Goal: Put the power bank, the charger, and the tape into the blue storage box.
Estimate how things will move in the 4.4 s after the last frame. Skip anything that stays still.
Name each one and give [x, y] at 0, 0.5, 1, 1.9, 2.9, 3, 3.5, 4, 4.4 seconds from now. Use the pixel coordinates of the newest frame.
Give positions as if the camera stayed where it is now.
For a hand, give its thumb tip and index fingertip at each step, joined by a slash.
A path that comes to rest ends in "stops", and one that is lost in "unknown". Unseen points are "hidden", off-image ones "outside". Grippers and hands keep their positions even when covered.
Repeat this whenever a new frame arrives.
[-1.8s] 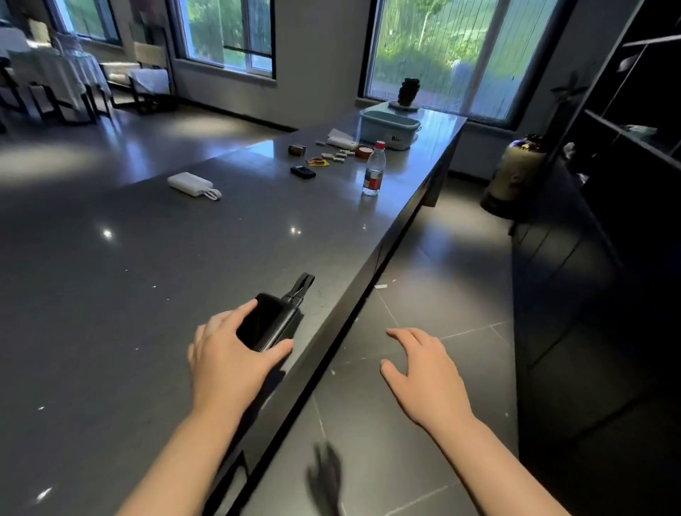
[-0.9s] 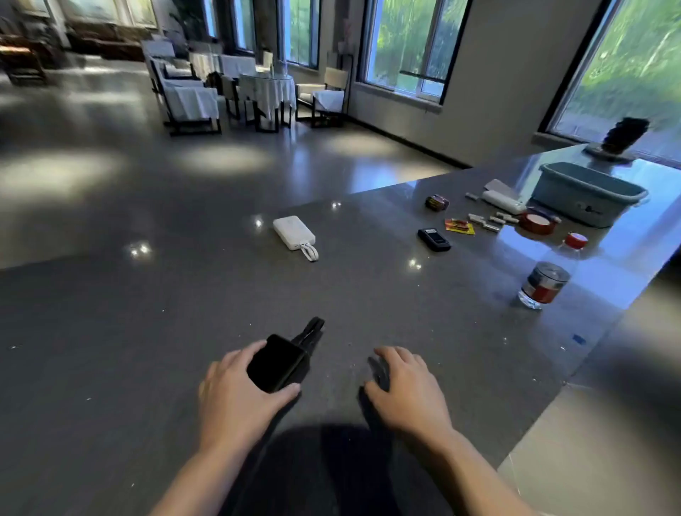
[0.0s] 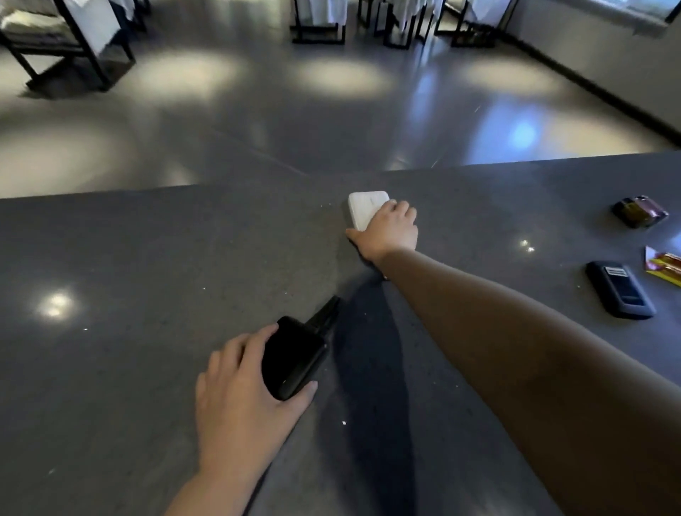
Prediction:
black power bank: [289, 359] [294, 414] outside outside outside outside outside outside outside
white power bank with cable loop: [369, 211] [436, 362] outside outside outside outside outside outside outside
left hand: [316, 386]/[276, 327] [317, 456]/[288, 376] outside outside outside outside outside outside outside
right hand: [348, 227]/[395, 201] [410, 391]/[462, 350] outside unknown

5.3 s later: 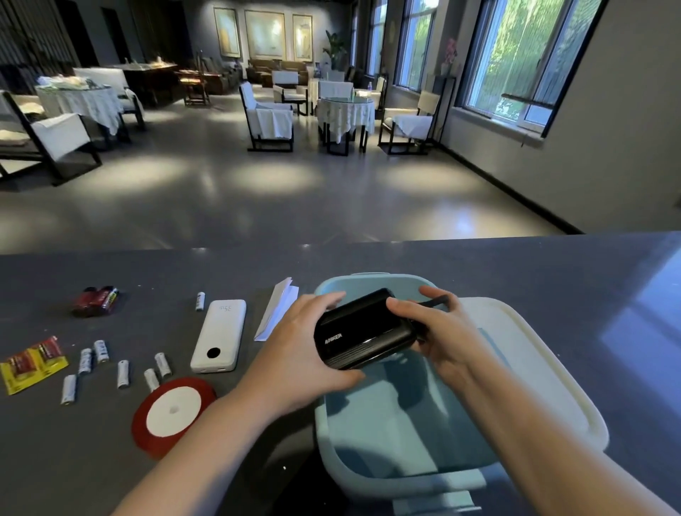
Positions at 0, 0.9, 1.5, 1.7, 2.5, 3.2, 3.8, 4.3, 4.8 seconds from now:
black power bank: [363, 330] [364, 328] [350, 333] [362, 344] stops
white power bank with round display: [219, 335] [219, 335] [219, 335] [219, 335] [219, 331] [336, 297] [363, 319] [369, 320] [372, 316]
red tape roll: [173, 414] [173, 414] [173, 414] [173, 414] [172, 424] [211, 359] [306, 324] [323, 328] [371, 330]
left hand: [362, 376]/[355, 295] [351, 361]/[325, 299] [330, 351]/[318, 312] [255, 367]/[238, 346] [197, 440]/[145, 379] [247, 384]/[191, 324] [342, 351]/[294, 282] [359, 359]/[309, 288] [400, 366]/[363, 284]
right hand: [385, 306]/[415, 288] [377, 356]/[361, 313] [356, 361]/[351, 324] [347, 318]/[345, 291] [189, 347]/[243, 319] [333, 329]/[344, 278] [381, 345]/[361, 304] [388, 336]/[357, 298] [384, 323]/[391, 297]

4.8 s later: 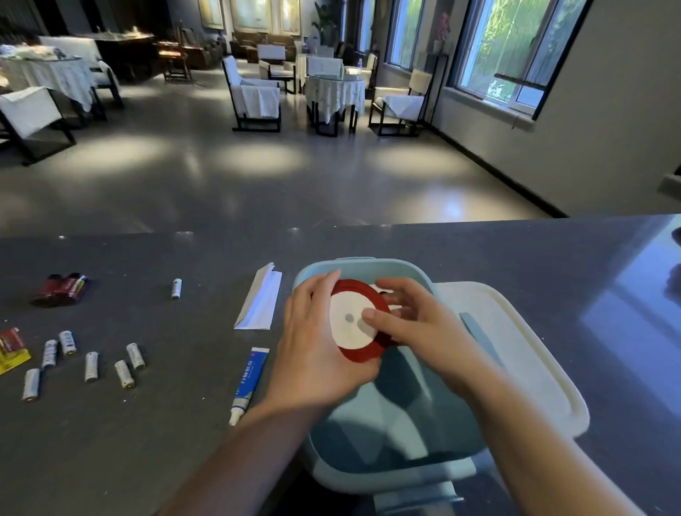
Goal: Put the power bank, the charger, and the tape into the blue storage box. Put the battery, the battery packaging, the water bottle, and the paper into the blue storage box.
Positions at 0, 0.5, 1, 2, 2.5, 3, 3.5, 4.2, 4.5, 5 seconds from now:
red tape roll: [354, 319] [370, 339] [372, 339] [391, 373] stops
blue glue tube: [249, 382] [249, 382] [249, 382] [249, 382] [249, 382] [248, 373] [250, 351] [401, 356] [404, 358] [410, 363]
white AA battery: [135, 355] [135, 355] [135, 355] [135, 355] [135, 355] [139, 359] [201, 337] [338, 352] [346, 360] [381, 352]
left hand: [383, 356]/[345, 271] [380, 401]/[369, 297] [376, 394]/[360, 299] [321, 364]/[311, 320] [143, 436]/[140, 413] [153, 361]/[140, 332] [218, 347]/[208, 316] [356, 369]/[345, 325] [366, 386]/[359, 329] [356, 364]/[352, 331]
right hand: [367, 312]/[376, 284] [338, 365]/[383, 304] [350, 361]/[382, 300] [367, 386]/[385, 342] [178, 489]/[167, 439] [230, 394]/[254, 371] [241, 391]/[247, 355] [412, 377]/[417, 351] [360, 340]/[363, 344] [385, 356]/[387, 360]

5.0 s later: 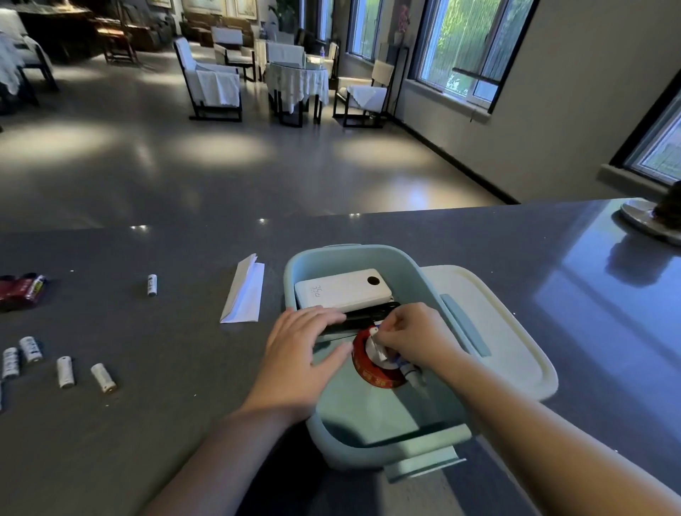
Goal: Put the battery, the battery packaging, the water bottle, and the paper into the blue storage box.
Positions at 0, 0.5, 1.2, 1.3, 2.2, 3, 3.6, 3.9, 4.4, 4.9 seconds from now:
white AA battery: [375, 334] [378, 334] hidden hidden hidden [386, 347] hidden hidden hidden hidden
white AA battery: [103, 378] [103, 378] [103, 378] [102, 378] [367, 339] [374, 351] [374, 351] [374, 351] hidden hidden
white AA battery: [65, 371] [65, 371] [65, 371] [65, 372] [280, 325] [348, 336] [382, 329] [380, 336] stops
left hand: [358, 344]/[350, 314] [326, 349]/[338, 330] [56, 392]/[44, 351] [72, 385]/[59, 343] [292, 347]/[282, 307] [361, 349]/[356, 309] [335, 326]/[330, 300] [325, 332]/[330, 308] stops
right hand: [379, 337]/[381, 341] [381, 326]/[384, 324] [108, 399]/[84, 360] [109, 393]/[76, 358] [360, 362]/[359, 319] [397, 346]/[374, 317] [382, 332]/[385, 320] [381, 334]/[383, 325] [364, 350]/[385, 321] [367, 343]/[391, 323]

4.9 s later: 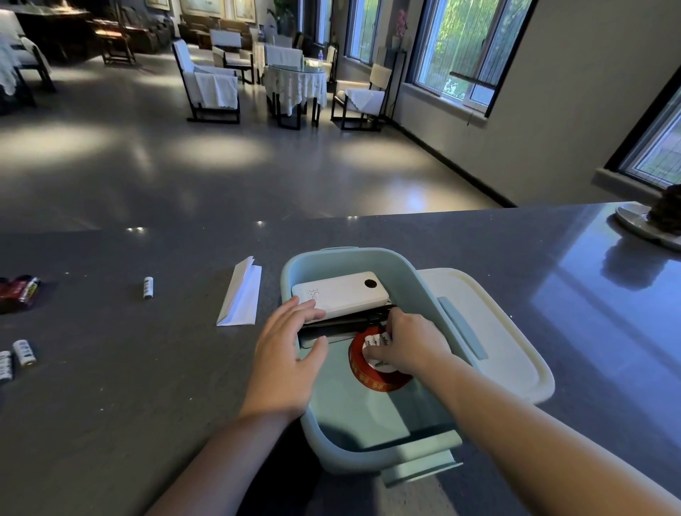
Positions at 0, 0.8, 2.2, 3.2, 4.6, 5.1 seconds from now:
white AA battery: [4, 366] [4, 366] [238, 332] [372, 348] [374, 350] [350, 363]
white AA battery: [23, 352] [23, 352] [340, 336] [390, 342] [390, 343] hidden
left hand: [324, 333]/[329, 310] outside [258, 361]/[246, 318] [372, 365]/[361, 338] [375, 351]/[368, 321] [145, 409]/[145, 389]
right hand: [364, 346]/[388, 326] [95, 419]/[88, 395] [332, 364]/[344, 325] [399, 341]/[391, 329] [395, 341]/[386, 323] [221, 411]/[202, 383]

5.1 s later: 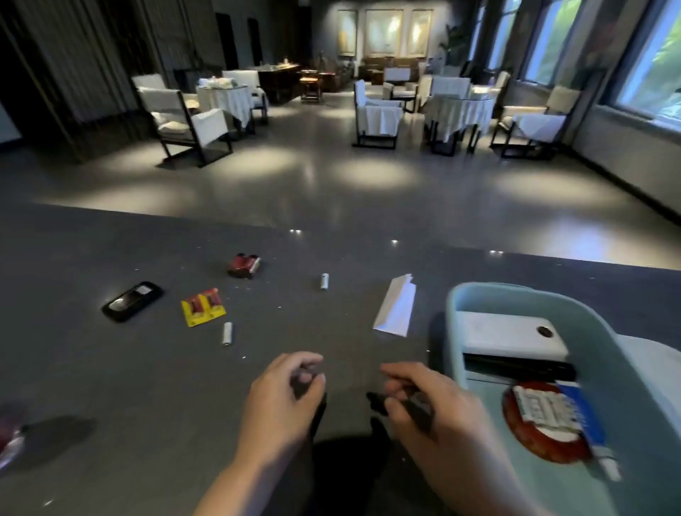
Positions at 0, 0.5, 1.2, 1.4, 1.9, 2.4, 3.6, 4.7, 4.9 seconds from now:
white AA battery: [227, 333] [227, 333] [239, 328] [275, 310] [444, 354] [457, 356] [487, 391] [480, 396] hidden
white AA battery: [325, 281] [325, 281] [314, 289] [310, 292] [556, 408] hidden hidden hidden hidden
left hand: [323, 379]/[326, 363] [215, 352]/[216, 320] [247, 340]/[245, 313] [286, 324]/[280, 294] [464, 383]/[452, 341] [477, 378]/[466, 340] [448, 361]/[443, 346] [432, 369]/[434, 347] [385, 358]/[387, 338]
right hand: [389, 404]/[377, 373] [283, 353]/[275, 332] [315, 301]/[318, 288] [304, 299]/[312, 277] [551, 435]/[552, 393] [491, 417]/[489, 394] [488, 394]/[495, 382] [482, 381]/[488, 380] [437, 374]/[432, 361]

